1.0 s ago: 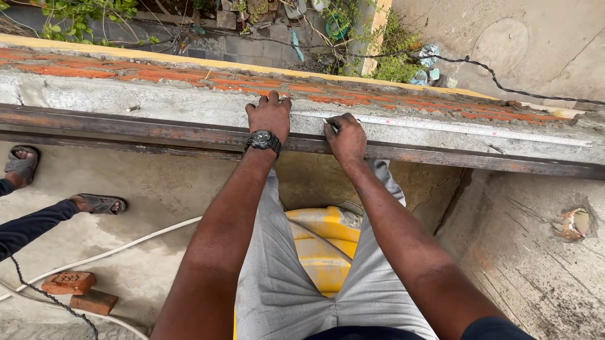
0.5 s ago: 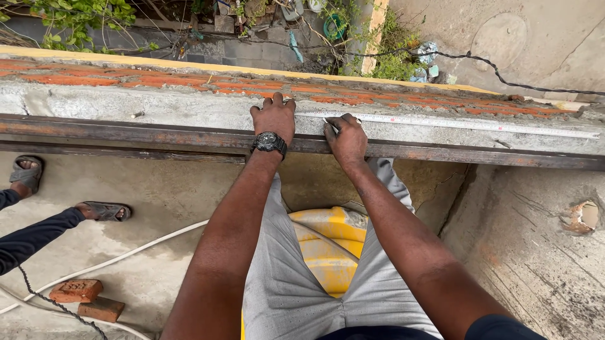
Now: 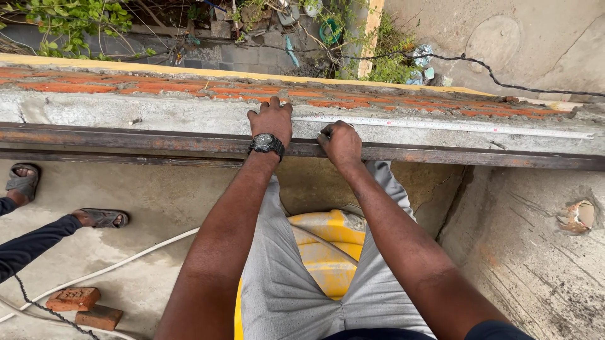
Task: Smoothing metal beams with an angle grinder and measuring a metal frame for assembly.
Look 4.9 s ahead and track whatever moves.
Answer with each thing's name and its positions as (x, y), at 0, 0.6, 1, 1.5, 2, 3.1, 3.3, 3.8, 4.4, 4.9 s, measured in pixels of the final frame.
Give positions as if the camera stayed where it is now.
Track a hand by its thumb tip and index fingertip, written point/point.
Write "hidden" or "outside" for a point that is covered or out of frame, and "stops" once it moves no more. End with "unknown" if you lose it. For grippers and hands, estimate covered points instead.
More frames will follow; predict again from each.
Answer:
tape measure with white blade: (285, 108) (214, 98) (49, 95) outside outside outside outside outside outside outside
small white chalk piece: (324, 134) (323, 123) (298, 135) (258, 155) (203, 182) hidden hidden hidden outside hidden
left hand: (283, 118)/(286, 112) (225, 106)/(218, 98) (50, 106)/(50, 100) outside outside outside outside outside outside outside
right hand: (321, 139)/(326, 134) (321, 130)/(326, 126) (323, 133)/(334, 132) (290, 166)/(287, 156) (194, 198)/(195, 180) (109, 127)/(106, 110) (112, 119)/(120, 114) (31, 122)/(26, 107) outside outside

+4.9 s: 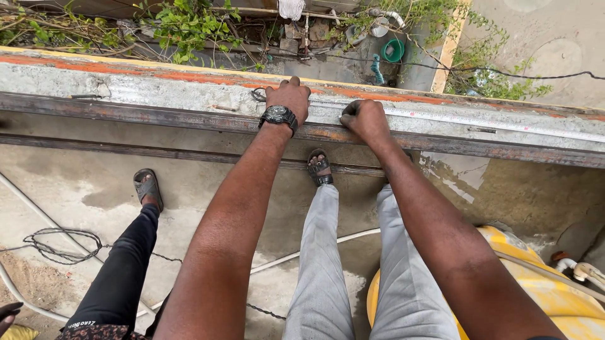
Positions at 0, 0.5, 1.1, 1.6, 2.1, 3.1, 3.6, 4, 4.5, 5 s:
tape measure with white blade: (301, 98) (270, 69) outside outside outside outside outside outside outside outside
small white chalk piece: hidden hidden (300, 138) hidden hidden hidden outside (2, 81) hidden hidden
left hand: (305, 104)/(304, 97) (265, 65)/(261, 57) (33, 142)/(26, 134) outside outside outside outside outside outside outside
right hand: (343, 121)/(346, 116) (347, 118)/(349, 110) (304, 119)/(299, 115) (12, 75)/(25, 71) (54, 81)/(65, 91) (183, 104)/(198, 109) outside outside/(4, 78) outside/(9, 79) outside

